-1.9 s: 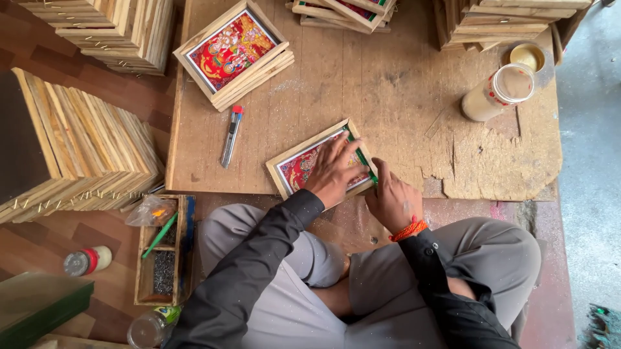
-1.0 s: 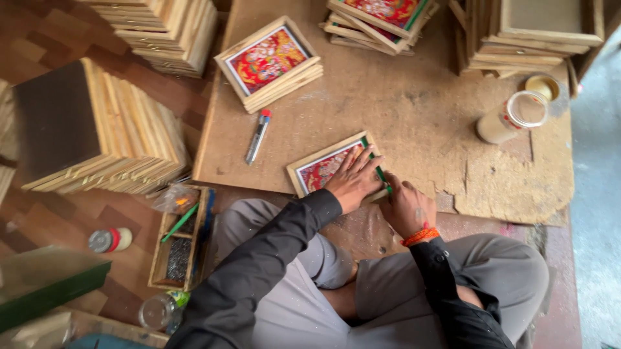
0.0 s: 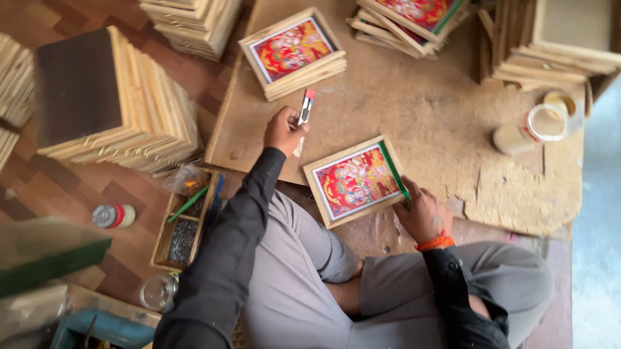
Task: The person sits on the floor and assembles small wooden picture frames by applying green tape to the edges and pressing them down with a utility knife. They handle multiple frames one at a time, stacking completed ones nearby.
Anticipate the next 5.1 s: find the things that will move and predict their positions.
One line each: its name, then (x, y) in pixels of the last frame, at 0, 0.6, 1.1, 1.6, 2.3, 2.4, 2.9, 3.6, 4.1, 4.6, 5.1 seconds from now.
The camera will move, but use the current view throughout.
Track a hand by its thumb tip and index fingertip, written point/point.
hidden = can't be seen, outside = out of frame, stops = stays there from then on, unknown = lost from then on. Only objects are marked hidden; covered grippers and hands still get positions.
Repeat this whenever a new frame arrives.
red and blue utility knife: (303, 118) (418, 158) (423, 155) (433, 177) stops
green tape roll: (408, 201) (413, 203) (417, 207) (422, 200) (422, 187) (423, 187) (420, 190) (406, 207) stops
left hand: (308, 127)/(300, 120) (402, 166)/(387, 157) (394, 165)/(380, 160) (341, 152)/(344, 139) (389, 211)/(379, 199) (410, 206)/(406, 195) (401, 180)/(401, 182) (380, 145)/(382, 144) (385, 154)/(389, 152) (372, 151)/(384, 145) (379, 190)/(395, 191)
right hand: (395, 203)/(404, 176) (404, 205)/(407, 177) (415, 210)/(408, 175) (412, 198)/(427, 164) (420, 186)/(438, 158) (420, 186)/(434, 161) (416, 190)/(421, 184) (405, 212)/(402, 196) (404, 210)/(401, 192) (405, 208)/(409, 180) (401, 209)/(405, 180)

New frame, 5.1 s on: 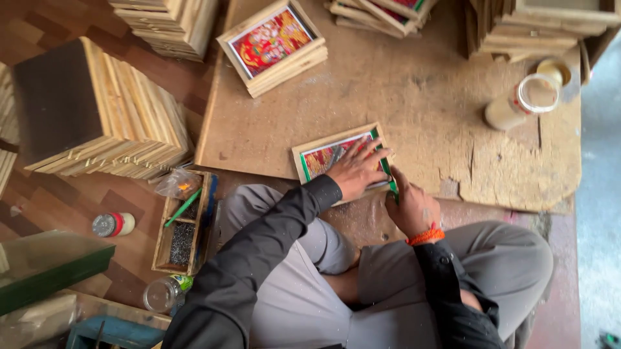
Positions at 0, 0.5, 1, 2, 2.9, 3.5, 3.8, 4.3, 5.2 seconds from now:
wooden frame with red picture: (343, 165) (343, 165) (343, 164) (338, 161) (339, 162) (357, 147) outside outside outside
wooden frame with red picture: (271, 41) (271, 41) (271, 41) (271, 41) (271, 41) (271, 41) (271, 41) (272, 47) (375, 117)
red and blue utility knife: (333, 160) (332, 170) (352, 179) (354, 179) (279, 130) stops
green tape roll: (394, 192) (392, 190) (392, 190) (393, 194) (395, 197) (425, 175) (421, 175) (407, 174) (448, 166)
left hand: (366, 177)/(382, 177) (325, 190)/(319, 174) (339, 185)/(335, 177) (350, 185)/(352, 177) (369, 176)/(385, 179) (349, 192)/(359, 182) (365, 45)/(386, 19) (285, 88)/(283, 68) (358, 140)/(357, 128)
right hand: (389, 195)/(392, 165) (388, 196)/(392, 164) (388, 195)/(392, 164) (390, 196)/(392, 164) (392, 202)/(391, 164) (427, 173)/(456, 146) (423, 172)/(448, 146) (408, 173)/(430, 144) (452, 165)/(465, 159)

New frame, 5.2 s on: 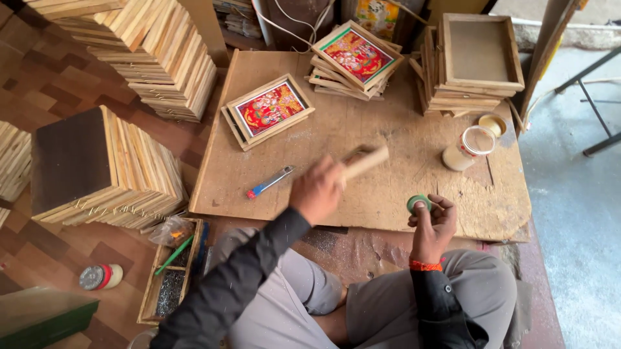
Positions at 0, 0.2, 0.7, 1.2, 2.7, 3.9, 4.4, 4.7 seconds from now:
wooden frame with red picture: (351, 165) (333, 201) stops
red and blue utility knife: (270, 181) (270, 181) (270, 181) (270, 181) (270, 181) (344, 206) (354, 216) (354, 218)
green tape roll: (418, 205) (410, 207) (386, 212) (381, 221) (379, 220) (381, 223) stops
left hand: (339, 185)/(337, 174) (346, 233)/(348, 224) (371, 212)/(371, 211) (352, 176)/(349, 175) (345, 184)/(354, 182) (339, 213)/(343, 206) (349, 219)/(356, 214) (349, 219)/(355, 214)
right hand: (421, 203)/(431, 197) (413, 205)/(420, 199) (385, 212)/(392, 210) (380, 226)/(377, 217) (379, 225)/(377, 203) (375, 227)/(376, 202) (377, 227)/(375, 202) (380, 231)/(376, 201)

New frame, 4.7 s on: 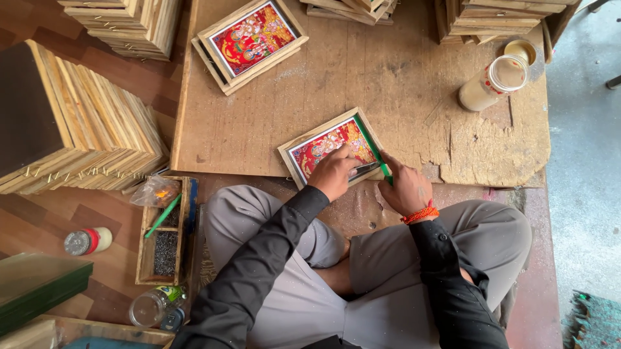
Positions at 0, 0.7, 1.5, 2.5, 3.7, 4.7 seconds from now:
wooden frame with red picture: (333, 154) (333, 157) (352, 158) (336, 153) (336, 154) (335, 149)
red and blue utility knife: (360, 170) (278, 126) stops
green tape roll: (388, 176) (389, 179) (408, 162) (391, 185) (384, 179) (386, 178)
left hand: (352, 170)/(359, 164) (347, 158)/(364, 152) (319, 141)/(324, 123) (364, 124)/(356, 124) (361, 120)/(356, 113) (355, 134)/(366, 116)
right hand: (387, 182)/(383, 149) (387, 187)/(383, 151) (405, 160)/(428, 129) (385, 182)/(389, 176) (389, 187)/(386, 166) (387, 182)/(386, 160)

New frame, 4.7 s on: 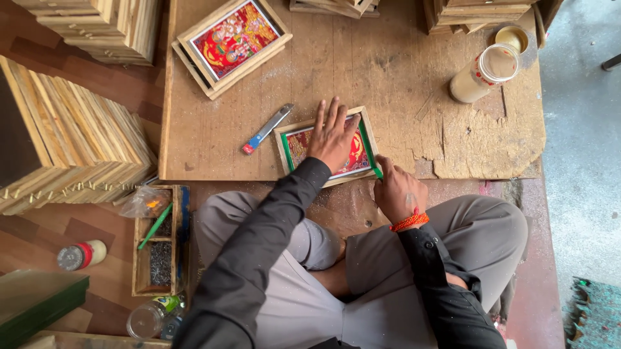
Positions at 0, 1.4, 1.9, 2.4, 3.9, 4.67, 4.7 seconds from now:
wooden frame with red picture: (327, 148) (325, 150) (322, 152) outside stops
wooden frame with red picture: (234, 38) (234, 38) (234, 38) (234, 38) (274, 55) (338, 154) (341, 159)
red and blue utility knife: (267, 129) (346, 166) (344, 168) (249, 130) (244, 142) stops
green tape roll: (379, 175) (381, 178) (379, 177) (379, 183) (385, 164) (419, 149) (418, 149)
left hand: (346, 132)/(357, 113) (335, 166)/(342, 159) (333, 167)/(340, 161) (254, 148)/(250, 135) (263, 89)/(263, 77) (324, 181)/(321, 169) (328, 191)/(325, 180)
right hand: (381, 180)/(379, 158) (380, 182)/(378, 155) (378, 183)/(376, 155) (378, 186)/(376, 155) (383, 160)/(414, 124) (424, 145)/(455, 128) (425, 145)/(455, 129)

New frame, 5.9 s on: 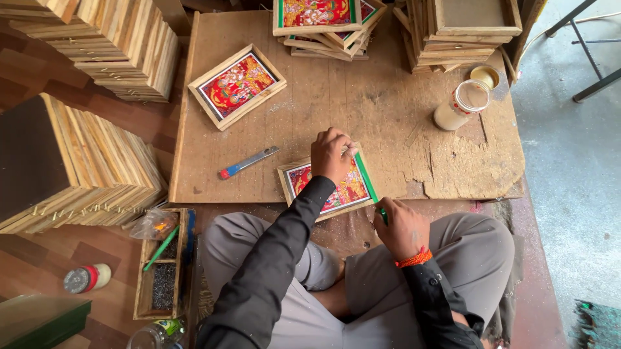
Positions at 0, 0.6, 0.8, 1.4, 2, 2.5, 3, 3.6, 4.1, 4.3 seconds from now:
wooden frame with red picture: (328, 183) (325, 183) (325, 183) (315, 172) (321, 183) (317, 179) stops
red and blue utility knife: (247, 163) (247, 163) (247, 163) (247, 163) (247, 163) (247, 163) (253, 160) (341, 192) (322, 174) (320, 175)
green tape roll: (383, 213) (377, 211) (376, 208) (367, 189) (369, 196) (366, 191) (367, 190) (370, 196) stops
left hand: (355, 150)/(348, 150) (354, 155)/(349, 156) (352, 153)/(348, 156) (348, 179)/(355, 175) (324, 165)/(332, 145) (336, 180)/(351, 174) (252, 162)/(248, 154) (336, 193)/(344, 183) (317, 175)/(322, 167) (291, 168)/(296, 161)
right hand: (378, 211)/(379, 206) (380, 219)/(370, 196) (378, 215)/(370, 196) (368, 199)/(364, 174) (369, 201)/(363, 179) (369, 199)/(362, 176) (364, 198)/(361, 175) (367, 203)/(363, 175) (368, 205)/(362, 175) (369, 199)/(368, 168)

